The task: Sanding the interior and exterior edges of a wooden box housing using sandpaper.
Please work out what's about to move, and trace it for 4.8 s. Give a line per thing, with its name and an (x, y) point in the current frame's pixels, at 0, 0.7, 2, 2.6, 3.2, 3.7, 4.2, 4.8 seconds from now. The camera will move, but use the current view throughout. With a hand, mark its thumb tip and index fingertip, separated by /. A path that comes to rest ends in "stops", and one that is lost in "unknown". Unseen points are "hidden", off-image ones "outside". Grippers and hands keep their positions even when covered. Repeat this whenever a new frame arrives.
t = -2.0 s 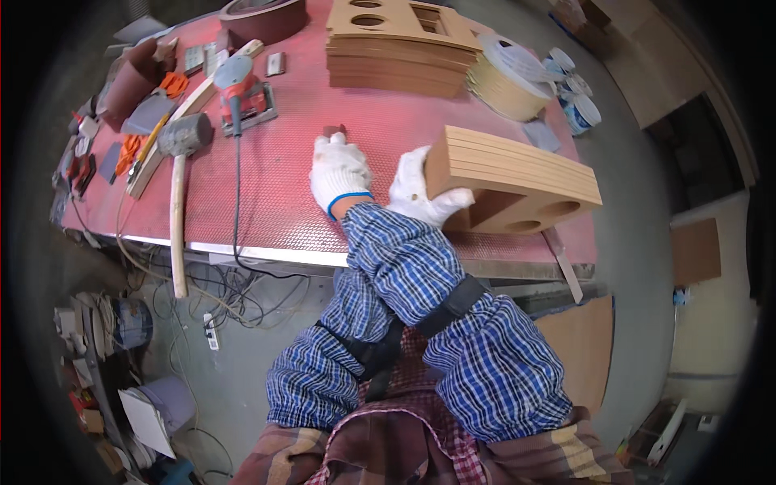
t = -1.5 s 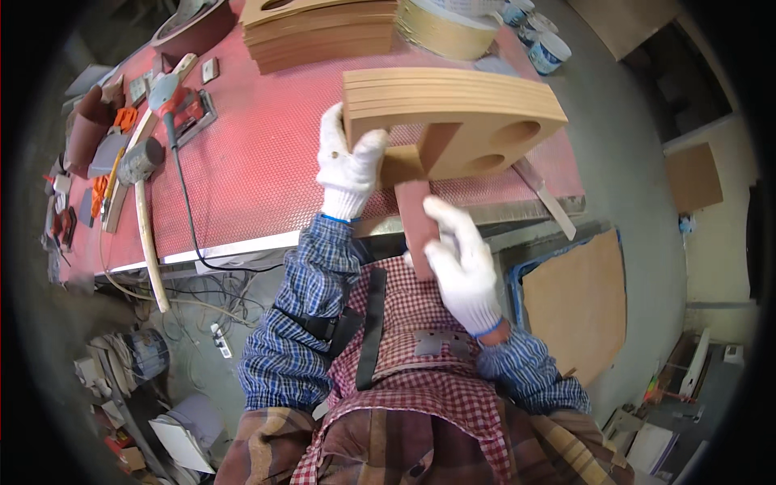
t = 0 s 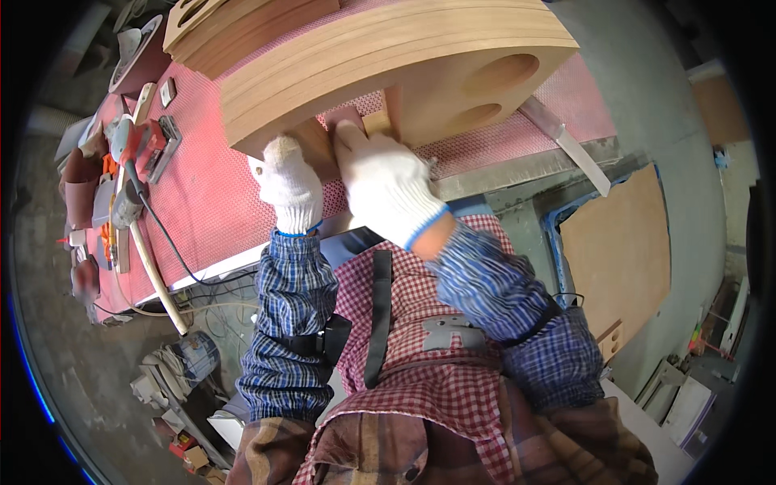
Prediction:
stack of wooden panels with cutouts: (400, 79) (403, 83) (404, 82) (416, 90) (422, 91) (412, 85) (411, 87) (406, 82)
folded reddish-brown sandpaper: (344, 120) (347, 138) hidden hidden hidden hidden hidden (390, 204)
left hand: (282, 156)/(274, 141) (286, 154)/(280, 140) (293, 156)/(286, 147) (307, 165)/(292, 157) (313, 161)/(283, 144) (317, 161)/(283, 146) (321, 139)/(292, 125) (297, 159)/(293, 146)
right hand: (358, 180)/(357, 152) (354, 218)/(351, 152) (356, 183)/(349, 134) (376, 210)/(355, 167) (364, 207)/(352, 155) (366, 199)/(354, 153) (365, 203)/(357, 149) (398, 229)/(397, 176)

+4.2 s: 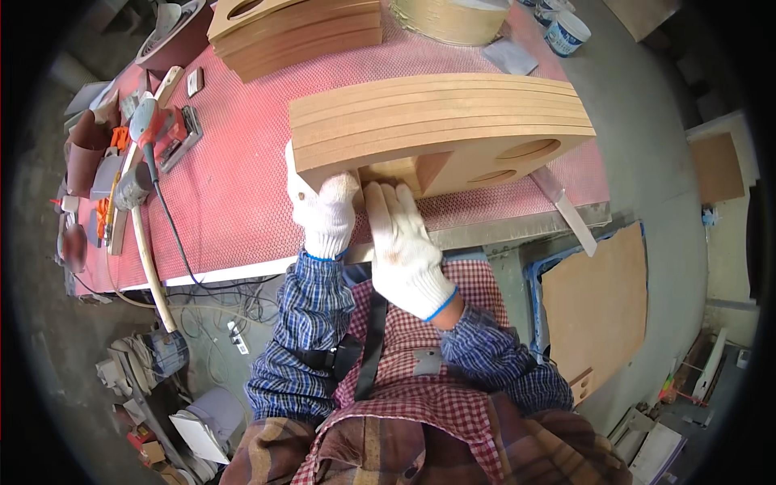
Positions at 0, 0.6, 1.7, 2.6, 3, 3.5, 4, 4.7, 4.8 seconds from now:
folded reddish-brown sandpaper: hidden (408, 243) (400, 182) (391, 157) (396, 151) (401, 161) hidden hidden hidden
left hand: (348, 168)/(321, 147) (318, 181)/(316, 168) (357, 165)/(319, 134) (368, 162)/(321, 125) (380, 165)/(327, 125) (379, 161)/(325, 123) (382, 153)/(332, 119) (383, 156)/(327, 118) (376, 158)/(323, 122)
right hand: (379, 236)/(381, 185) (410, 266)/(419, 218) (406, 240)/(413, 191) (397, 218)/(396, 165) (407, 211)/(397, 164) (405, 225)/(403, 179) (411, 204)/(405, 166) (414, 206)/(405, 166) (408, 203)/(400, 163)

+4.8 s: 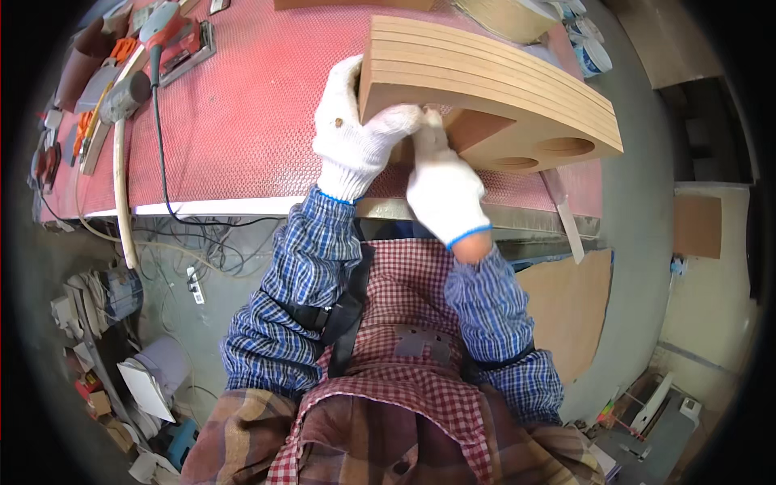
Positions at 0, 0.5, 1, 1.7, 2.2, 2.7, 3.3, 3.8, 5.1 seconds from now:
stack of wooden panels with cutouts: (485, 99) (481, 110) (498, 101) (499, 109) (491, 105) (492, 107) (470, 112) stops
folded reddish-brown sandpaper: hidden (418, 152) hidden hidden hidden hidden (413, 137) (384, 136) (406, 149)
left hand: (424, 112)/(365, 65) (410, 120)/(362, 74) (436, 128)/(373, 70) (451, 133)/(395, 69) (446, 128)/(390, 73) (433, 135)/(369, 76) (373, 118)/(352, 94) (371, 108)/(344, 86) (375, 114)/(350, 86)
right hand: (422, 171)/(424, 129) (398, 204)/(424, 155) (423, 181)/(426, 172) (440, 183)/(442, 164) (432, 203)/(433, 160) (421, 202)/(422, 170) (407, 197)/(414, 153) (398, 192)/(405, 150) (398, 210)/(407, 155)

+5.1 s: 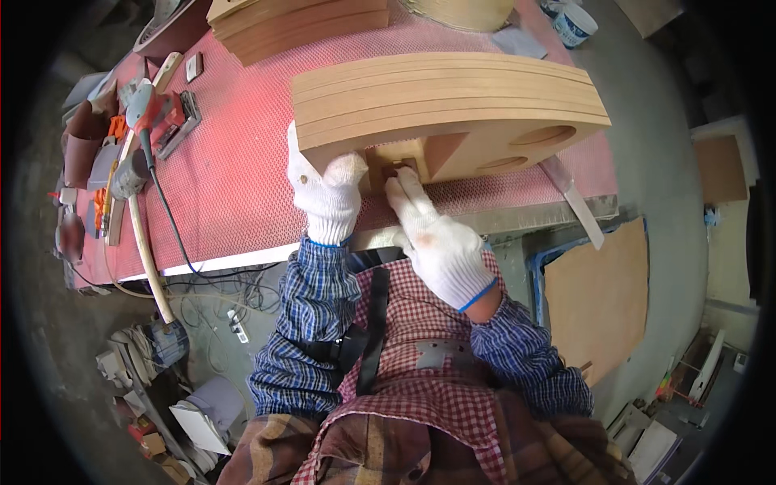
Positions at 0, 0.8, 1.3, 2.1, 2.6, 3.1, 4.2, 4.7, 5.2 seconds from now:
stack of wooden panels with cutouts: (446, 119) (453, 114) (439, 117) (443, 113) (432, 111) (427, 100) (438, 103) (429, 112) (378, 109)
folded reddish-brown sandpaper: (395, 171) (375, 143) (385, 158) (381, 152) (377, 147) (343, 135) hidden hidden hidden
left hand: (353, 147)/(323, 125) (342, 156)/(328, 137) (332, 155)/(318, 136) (271, 153)/(281, 186) (291, 138)/(277, 120) (278, 169)/(286, 136) (407, 109)/(354, 71) (406, 112)/(351, 70) (383, 121)/(352, 70)
right hand: (400, 232)/(397, 178) (389, 202)/(385, 160) (393, 220)/(394, 174) (341, 185)/(354, 127) (359, 190)/(372, 141) (338, 184)/(332, 139) (456, 183)/(438, 148) (461, 170)/(445, 135) (481, 151)/(454, 94)

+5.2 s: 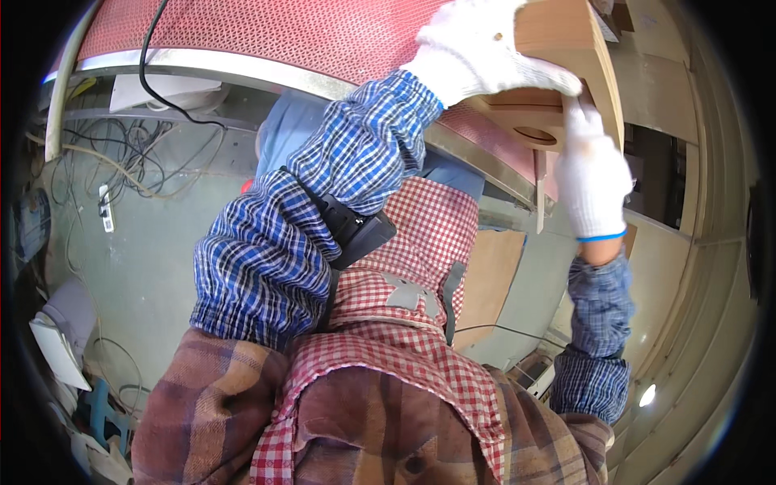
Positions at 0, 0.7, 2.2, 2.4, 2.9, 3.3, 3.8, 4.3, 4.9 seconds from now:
stack of wooden panels with cutouts: (558, 67) (567, 82) (584, 114) (587, 111) (602, 113) (601, 102) (579, 88) (547, 66) (555, 61)
folded reddish-brown sandpaper: hidden (651, 173) (576, 175) (595, 167) (580, 102) (580, 101) (589, 110) (598, 122) (588, 95)
left hand: (580, 87)/(548, 25) (548, 84)/(512, 7) (627, 145)/(624, 79) (630, 137)/(629, 70) (623, 118)/(634, 41) (604, 62)/(577, 13) (538, 48)/(546, 27) (489, 18)/outside outside
right hand: (550, 133)/(567, 92) (637, 184)/(653, 164) (574, 196)/(578, 177) (569, 203)/(607, 178) (538, 131)/(572, 103) (546, 139)/(576, 111) (540, 153)/(575, 119) (586, 142)/(592, 118) (593, 116)/(581, 98)

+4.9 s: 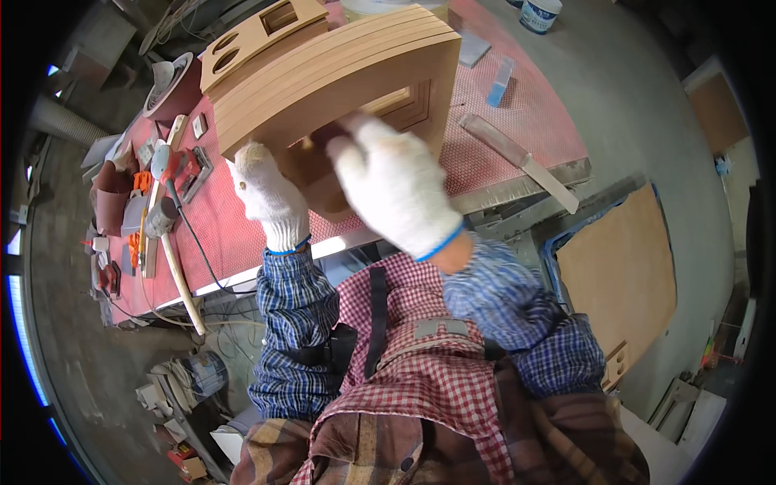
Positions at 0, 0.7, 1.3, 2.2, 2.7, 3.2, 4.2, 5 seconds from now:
stack of wooden panels with cutouts: (346, 109) (351, 107) (340, 109) (349, 111) (361, 112) (360, 110) (348, 103) (364, 109)
folded reddish-brown sandpaper: (330, 136) (299, 161) (332, 171) (390, 190) (388, 135) hidden hidden (451, 173)
left hand: (241, 157)/(246, 139) (286, 147)/(260, 139) (254, 165)/(252, 157) (268, 165)/(256, 149) (322, 142)/(274, 128) (335, 133)/(270, 121) (344, 127)/(267, 112) (337, 125)/(274, 111)
right hand: (344, 142)/(349, 128) (312, 192)/(328, 186) (304, 197)/(317, 186) (418, 230)/(425, 172) (413, 185)/(403, 148) (431, 145)/(431, 129) (430, 124)/(417, 103) (486, 225)/(464, 182)

